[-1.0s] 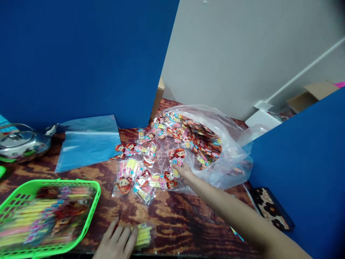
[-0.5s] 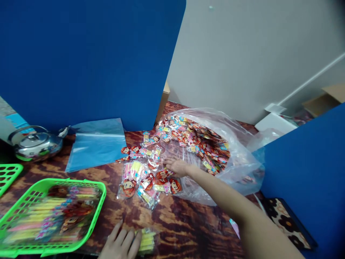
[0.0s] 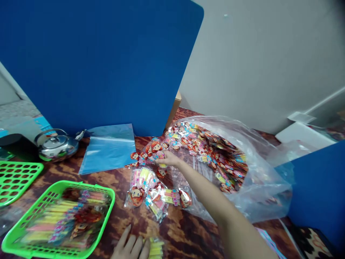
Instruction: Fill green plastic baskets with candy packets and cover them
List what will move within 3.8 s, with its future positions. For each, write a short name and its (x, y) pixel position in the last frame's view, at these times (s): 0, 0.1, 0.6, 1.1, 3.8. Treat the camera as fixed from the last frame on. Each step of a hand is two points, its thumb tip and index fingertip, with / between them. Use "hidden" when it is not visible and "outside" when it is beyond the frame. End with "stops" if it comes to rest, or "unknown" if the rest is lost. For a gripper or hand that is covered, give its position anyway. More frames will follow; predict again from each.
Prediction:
stack of yellow candy packets: (151, 249) (152, 248) (149, 258) outside (105, 220)
bunch of doll-print candy packets: (161, 162) (160, 166) (138, 209) (143, 231) (110, 210)
left hand: (145, 249)/(149, 239) (147, 247)/(150, 237) (141, 253)/(146, 247) (143, 258)/(143, 250) (112, 226)/(111, 199)
right hand: (156, 162)/(158, 158) (154, 164)/(155, 156) (146, 219)/(140, 197) (148, 242)/(142, 219) (102, 246)/(119, 186)

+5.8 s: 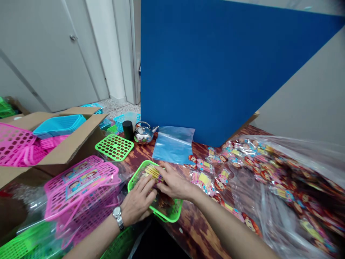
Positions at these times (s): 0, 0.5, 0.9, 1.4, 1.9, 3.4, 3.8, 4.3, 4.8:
stack of yellow candy packets: (153, 175) (155, 178) stops
bunch of doll-print candy packets: (153, 173) (158, 178) (162, 180) hidden hidden hidden hidden hidden hidden
stack of doll-print candy packets: (201, 182) (201, 182) (200, 193) (202, 201) (208, 191) (224, 198) (216, 210) (218, 235) (220, 240)
left hand: (151, 207)/(157, 191) (163, 217)/(166, 178) (159, 207)/(168, 174) (193, 231)/(208, 206) outside/(237, 230) (198, 236)/(221, 235) (200, 222)/(210, 211) (210, 235)/(215, 221) (206, 238)/(216, 225)
right hand: (159, 186)/(152, 169) (166, 187)/(164, 166) (211, 194)/(203, 187) (216, 202)/(208, 195) (215, 194)/(211, 185) (230, 206)/(228, 198) (225, 216)/(220, 208) (228, 250)/(222, 222) (229, 258)/(230, 228)

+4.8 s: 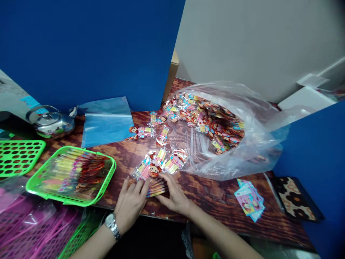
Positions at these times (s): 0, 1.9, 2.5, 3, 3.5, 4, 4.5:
stack of doll-print candy packets: (153, 189) (152, 202) (153, 202) (144, 195) (158, 208) (154, 206) (148, 195)
doll-print candy packet: (175, 161) (171, 161) (155, 159) (156, 168) (150, 168) (141, 169) (144, 172)
doll-print candy packet: (145, 165) (145, 165) (145, 165) (145, 165) (149, 170) (142, 170) (144, 174)
left hand: (143, 194)/(150, 179) (142, 204)/(149, 198) (143, 204)/(150, 198) (137, 200)/(139, 188) (151, 214)/(152, 202) (147, 212)/(149, 200) (141, 195)/(143, 190)
right hand: (159, 198)/(158, 176) (170, 160)/(174, 162) (158, 164)/(164, 154) (156, 165)/(157, 168) (150, 172)/(152, 166) (146, 176)/(147, 156) (151, 178)/(147, 168)

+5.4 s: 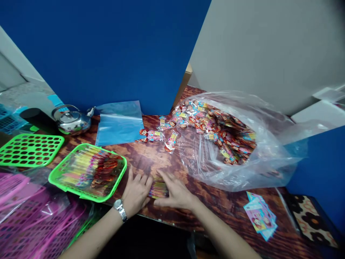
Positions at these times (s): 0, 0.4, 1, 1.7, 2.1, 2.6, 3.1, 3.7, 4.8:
stack of doll-print candy packets: (155, 190) (152, 180) (122, 161) (94, 154) (89, 155) (80, 170) (80, 172) (91, 173) (95, 178)
doll-print candy packet: (155, 186) (152, 177) (122, 159) (94, 153) (88, 153) (80, 169) (80, 172) (91, 173) (95, 178)
left hand: (149, 196)/(153, 177) (148, 191)/(146, 169) (95, 207)/(99, 199) (92, 173)/(96, 163) (94, 175)/(94, 166) (49, 194)/(50, 186) (93, 172)/(94, 152) (102, 182)/(107, 156) (103, 192)/(109, 159)
right hand: (153, 201)/(155, 171) (159, 191)/(155, 166) (125, 178)/(125, 146) (92, 165)/(101, 145) (87, 165)/(95, 149) (86, 182)/(88, 158) (94, 183)/(89, 158) (104, 181)/(104, 172) (101, 169)/(99, 158)

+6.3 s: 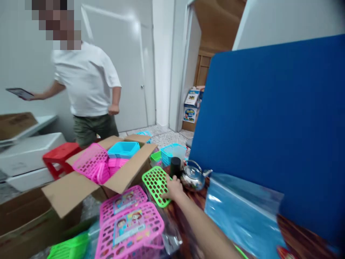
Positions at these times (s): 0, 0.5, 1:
green perforated basket lid: (158, 186) (113, 218) outside
right hand: (163, 197)/(166, 176) (156, 213)/(140, 208) unknown

